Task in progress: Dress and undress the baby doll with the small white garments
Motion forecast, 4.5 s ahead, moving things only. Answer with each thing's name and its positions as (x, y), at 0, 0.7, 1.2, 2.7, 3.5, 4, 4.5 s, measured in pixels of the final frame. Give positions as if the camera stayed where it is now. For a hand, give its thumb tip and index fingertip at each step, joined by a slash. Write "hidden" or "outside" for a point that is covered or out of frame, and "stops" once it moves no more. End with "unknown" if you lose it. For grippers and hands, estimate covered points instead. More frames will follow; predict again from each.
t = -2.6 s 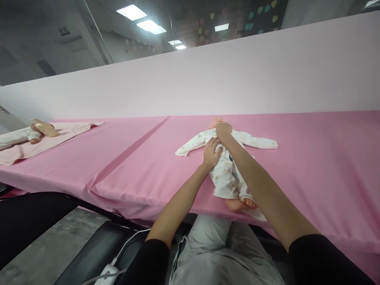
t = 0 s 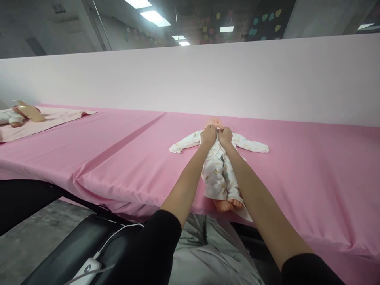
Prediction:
left hand: (215, 128)/(214, 130) (217, 129)/(214, 130) (213, 134)/(214, 135) (217, 137)/(217, 141) (219, 145)/(219, 147) (217, 146)/(216, 150) (217, 144)/(217, 146)
right hand: (219, 130)/(219, 130) (219, 133)/(215, 133) (217, 138)/(218, 137) (218, 144)/(218, 142) (222, 146)/(221, 144) (220, 148)/(224, 145) (218, 145)/(222, 145)

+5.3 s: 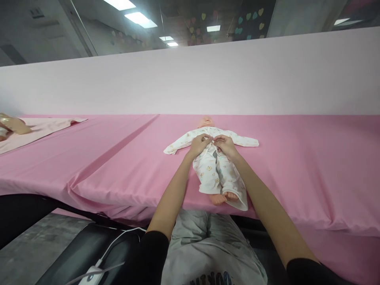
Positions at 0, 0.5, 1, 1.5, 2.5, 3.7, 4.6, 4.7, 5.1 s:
left hand: (212, 139)/(211, 141) (192, 135)/(194, 131) (165, 140)/(161, 135) (203, 138)/(203, 133) (200, 139)/(200, 139) (206, 149)/(196, 133) (198, 151)/(200, 144) (199, 153)/(199, 144) (207, 161)/(200, 149)

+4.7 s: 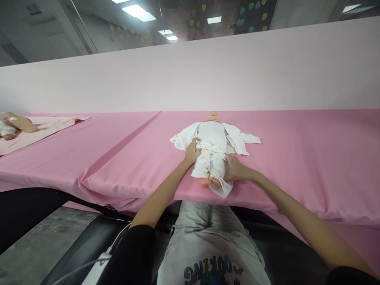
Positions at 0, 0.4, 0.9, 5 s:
white printed baby pants: (211, 165) (213, 165) (214, 165) (224, 221)
left hand: (200, 148)/(200, 140) (208, 156)/(201, 144) (207, 158)/(205, 153) (172, 202)/(169, 195)
right hand: (220, 182)/(221, 156) (216, 178)/(223, 148) (217, 169)/(220, 157) unknown

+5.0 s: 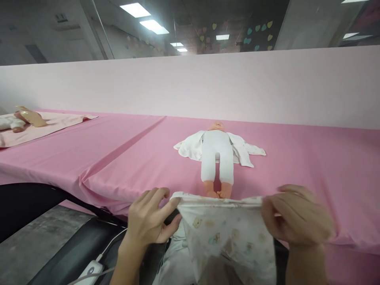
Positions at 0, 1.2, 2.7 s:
white printed baby pants: (229, 237) (225, 261) (224, 254)
left hand: (177, 211)/(174, 203) (208, 270)/(207, 253) (203, 237)/(205, 243)

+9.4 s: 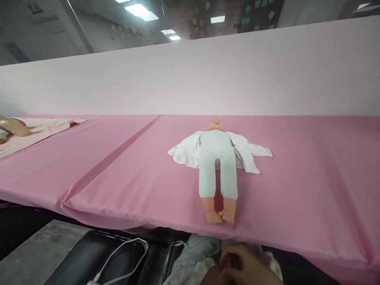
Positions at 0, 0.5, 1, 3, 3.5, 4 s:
white printed baby pants: (199, 273) outside outside hidden outside outside
left hand: (236, 272)/(240, 271) outside/(227, 279) outside unknown
right hand: (227, 270)/(220, 265) (244, 279)/(236, 271) outside/(215, 253) unknown

